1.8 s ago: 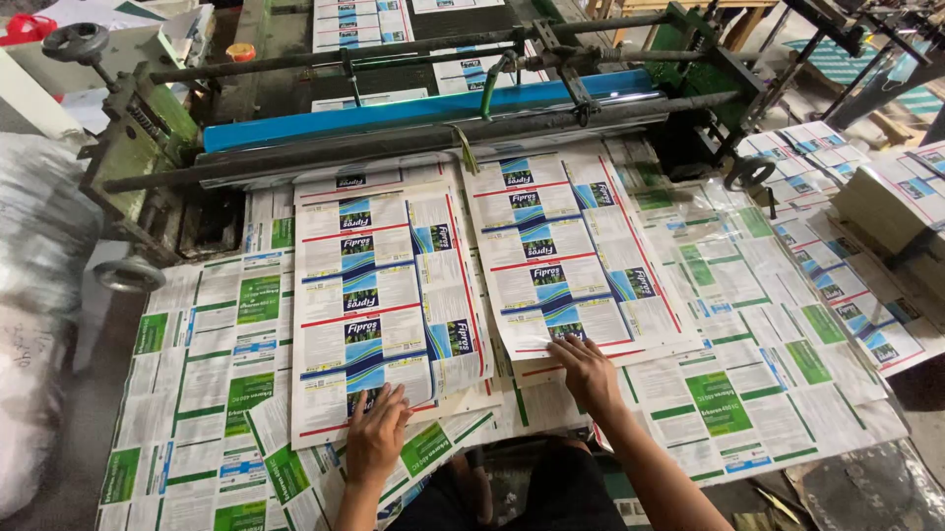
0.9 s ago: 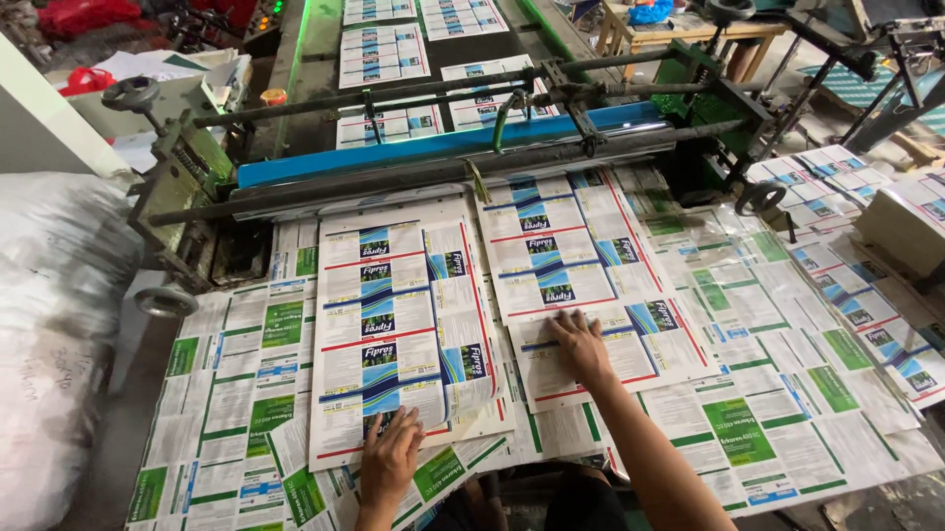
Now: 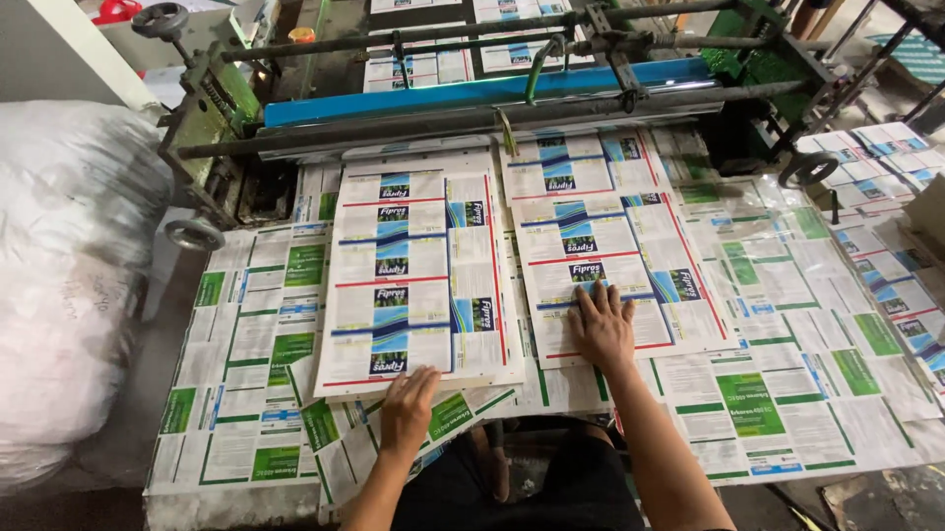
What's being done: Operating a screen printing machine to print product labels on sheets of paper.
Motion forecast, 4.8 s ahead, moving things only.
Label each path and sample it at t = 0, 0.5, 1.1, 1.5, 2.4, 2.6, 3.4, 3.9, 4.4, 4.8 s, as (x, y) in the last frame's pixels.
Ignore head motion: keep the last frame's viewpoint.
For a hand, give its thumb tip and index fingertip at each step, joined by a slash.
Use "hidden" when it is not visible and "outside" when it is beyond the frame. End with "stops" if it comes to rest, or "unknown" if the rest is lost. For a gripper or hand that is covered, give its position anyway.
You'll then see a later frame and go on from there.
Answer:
printed Fipros label sheet: (608, 263) (608, 263) (608, 263) (584, 259) (585, 208) (587, 196) (602, 164) (602, 164) (602, 164) hidden
printed Fipros label sheet: (413, 273) (414, 238) (410, 201) (410, 201) (410, 201) hidden hidden hidden hidden hidden
printed Fipros label sheet: hidden (419, 284) (419, 284) (419, 284) (419, 284) (419, 284) (419, 284) (420, 268) (422, 269) (428, 224)
left hand: (424, 385)/(433, 369) (425, 333)/(437, 321) (442, 352)/(442, 336) (446, 391)/(436, 355) (437, 380)/(433, 375) (438, 380)/(434, 374) (429, 385)/(435, 368) (406, 349)/(415, 347) (413, 375)/(427, 359) (411, 327)/(424, 316)
right hand: (570, 311)/(581, 286) (570, 311)/(582, 284) (581, 365)/(581, 320) (593, 347)/(590, 344) (592, 327)/(573, 313) (587, 313)/(568, 299) (577, 312)/(578, 288) stops

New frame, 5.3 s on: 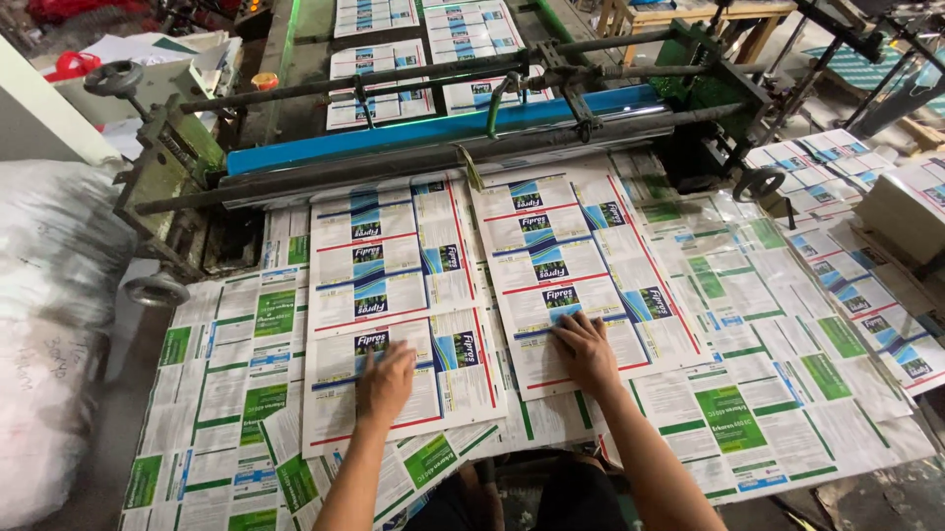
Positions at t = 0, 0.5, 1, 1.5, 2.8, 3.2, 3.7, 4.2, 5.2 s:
printed Fipros label sheet: (579, 277) (584, 281) (591, 264) (572, 272) (542, 185) (542, 185) (542, 185) hidden hidden
printed Fipros label sheet: (413, 376) (413, 376) (413, 376) (413, 376) (509, 273) (368, 310) (345, 249) (316, 237) (316, 237)
left hand: (409, 360)/(411, 351) (415, 438)/(410, 412) (406, 427)/(404, 412) (407, 417)/(403, 415) (380, 333)/(388, 323) (385, 425)/(390, 410) (377, 357)/(384, 347) (416, 398)/(413, 380) (409, 426)/(404, 424)
right hand: (555, 342)/(553, 326) (577, 391)/(572, 363) (602, 343)/(587, 339) (583, 380)/(568, 363) (556, 328)/(570, 304) (543, 337)/(558, 308) (545, 333)/(560, 306) (560, 384)/(556, 348) (584, 379)/(564, 368)

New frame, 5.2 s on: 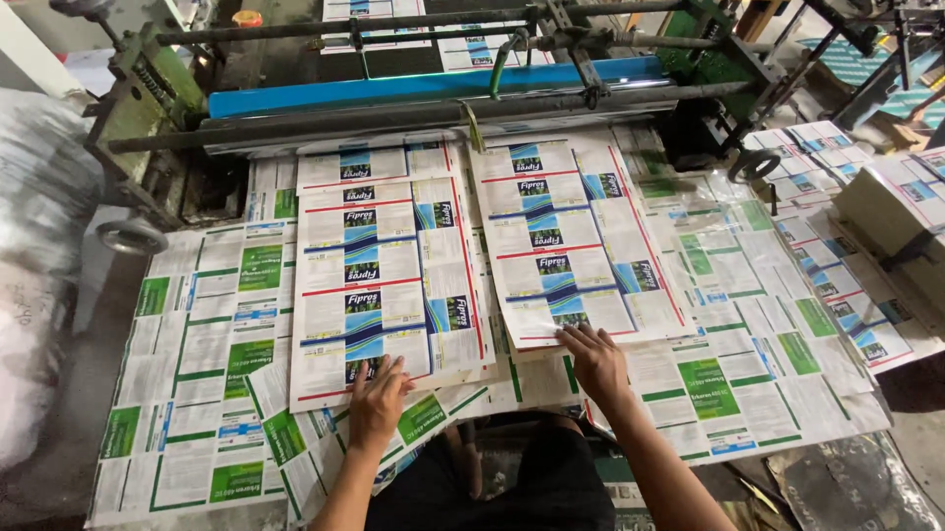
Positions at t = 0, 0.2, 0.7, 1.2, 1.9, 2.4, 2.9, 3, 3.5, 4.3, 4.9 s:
printed Fipros label sheet: (573, 240) (569, 226) (563, 200) (562, 173) (562, 173) (562, 173) hidden hidden hidden hidden hidden
printed Fipros label sheet: hidden hidden (627, 277) (627, 277) (627, 277) (627, 277) (627, 277) (627, 277) (600, 233) (573, 204) (562, 180)
printed Fipros label sheet: (385, 283) (385, 283) (385, 283) (385, 283) (397, 278) (392, 221) (384, 195) (384, 195) (384, 195) hidden hidden
left hand: (407, 382)/(403, 380) (410, 380)/(403, 380) (412, 380)/(405, 383) (411, 378)/(404, 372) (396, 383)/(403, 369) (392, 322)/(399, 312) (413, 345)/(410, 330) (419, 378)/(411, 346) (407, 385)/(404, 368) (403, 382)/(401, 379) (406, 381)/(399, 380)
right hand: (580, 343)/(560, 332) (573, 329)/(556, 316) (555, 292)/(541, 278) (543, 306)/(552, 279) (542, 308)/(552, 279) (545, 306)/(555, 278) (563, 354)/(563, 316) (568, 362)/(568, 323) (600, 305)/(589, 303) (566, 304)/(551, 291) (547, 305)/(561, 278)

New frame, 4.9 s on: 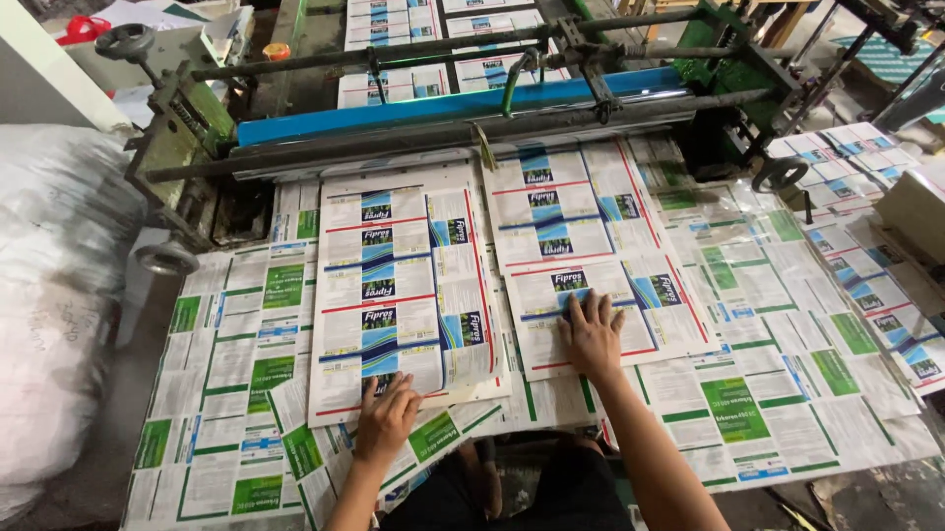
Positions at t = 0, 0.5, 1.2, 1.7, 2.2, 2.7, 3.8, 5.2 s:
printed Fipros label sheet: (602, 302) (602, 302) (602, 302) (602, 302) (561, 262) (578, 257) (567, 200) hidden
printed Fipros label sheet: (402, 298) (387, 292) (392, 240) (364, 208) (364, 208) (364, 208) hidden hidden
printed Fipros label sheet: hidden hidden (377, 339) (377, 339) (377, 339) (377, 339) (377, 339) (388, 237)
left hand: (417, 396)/(411, 395) (400, 381)/(408, 378) (408, 333)/(415, 324) (419, 367)/(416, 346) (420, 402)/(413, 380) (417, 395)/(410, 390) (419, 394)/(410, 391) (406, 338)/(413, 330)
right hand: (560, 319)/(574, 292) (558, 321)/(574, 293) (558, 319)/(574, 291) (571, 371)/(571, 328) (594, 329)/(592, 330) (585, 359)/(570, 343) (558, 318)/(567, 293) (556, 317)/(568, 290)

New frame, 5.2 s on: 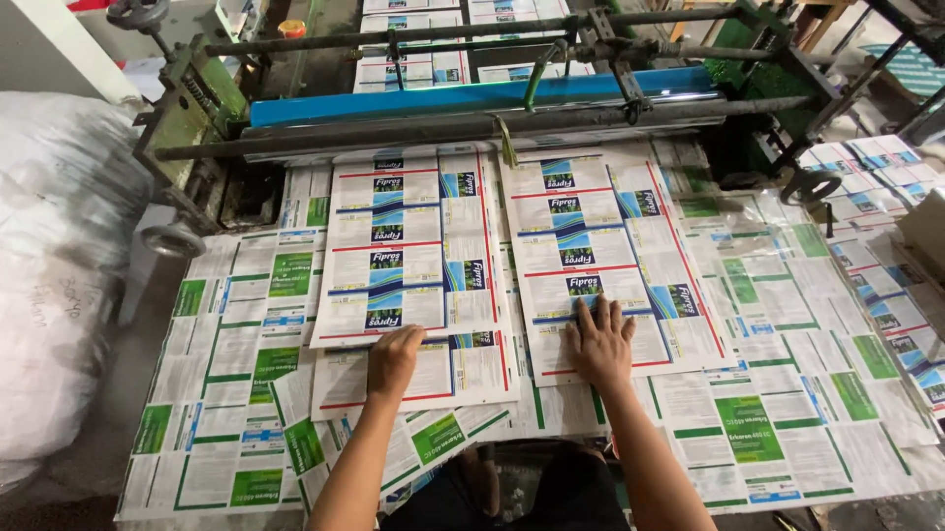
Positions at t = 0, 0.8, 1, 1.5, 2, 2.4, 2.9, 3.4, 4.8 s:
printed Fipros label sheet: (605, 263) (608, 274) (613, 263) (614, 268) (613, 230) (601, 208) (601, 208) (601, 208) hidden
printed Fipros label sheet: hidden hidden hidden hidden (668, 350) (668, 350) (668, 350) (668, 350) (596, 302)
printed Fipros label sheet: (409, 243) (408, 209) (408, 209) (408, 209) hidden hidden hidden hidden hidden
printed Fipros label sheet: (431, 375) (431, 375) (431, 375) (431, 375) (431, 375) (431, 375) (416, 320) (403, 316) (399, 212)
left hand: (414, 338)/(421, 330) (429, 415)/(421, 378) (423, 409)/(419, 379) (422, 398)/(419, 382) (421, 397)/(419, 381) (421, 397)/(419, 383) (411, 391)/(409, 384) (406, 398)/(413, 383) (428, 415)/(420, 381)
right hand: (569, 325)/(583, 297) (598, 372)/(594, 348) (613, 339)/(608, 335) (606, 365)/(586, 351) (587, 323)/(572, 303) (581, 317)/(571, 295) (578, 373)/(586, 335) (577, 375)/(586, 336) (601, 370)/(589, 357)

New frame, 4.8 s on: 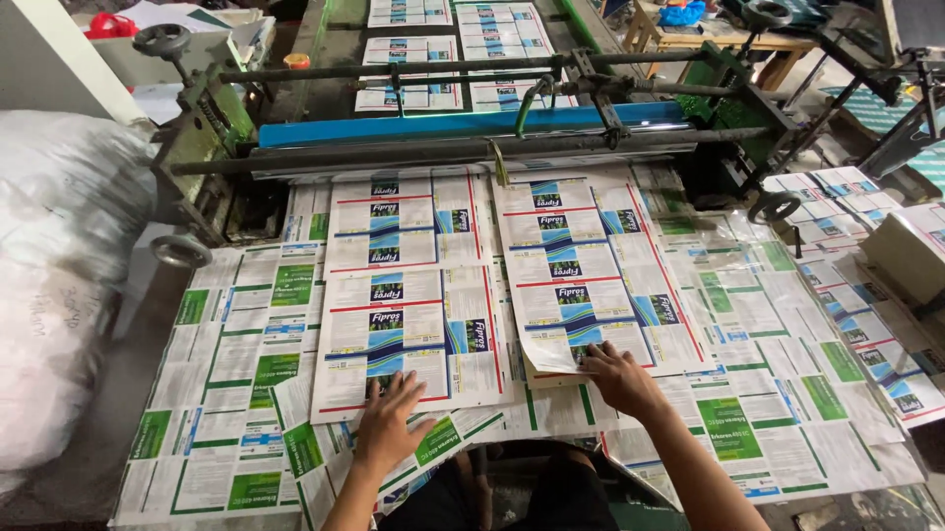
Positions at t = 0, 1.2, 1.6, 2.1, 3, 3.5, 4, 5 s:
printed Fipros label sheet: (594, 274) (598, 255) (597, 234) (596, 219) (586, 188) (586, 188) hidden hidden
printed Fipros label sheet: hidden hidden (651, 306) (651, 306) (651, 306) (626, 277) (608, 256) (606, 237)
printed Fipros label sheet: (409, 332) (409, 332) (409, 332) (409, 332) (431, 282) (420, 301) (415, 258) (410, 215)
left hand: (431, 414)/(423, 381) (427, 401)/(424, 383) (429, 401)/(425, 384) (429, 401)/(425, 384) (406, 347)/(410, 349) (406, 412)/(418, 394) (398, 354)/(413, 342) (450, 406)/(438, 369)
right hand: (594, 371)/(583, 360) (602, 368)/(584, 351) (594, 342)/(577, 322) (580, 320)/(568, 293) (567, 390)/(575, 339) (582, 376)/(580, 363) (595, 365)/(598, 359) (625, 336)/(611, 332)

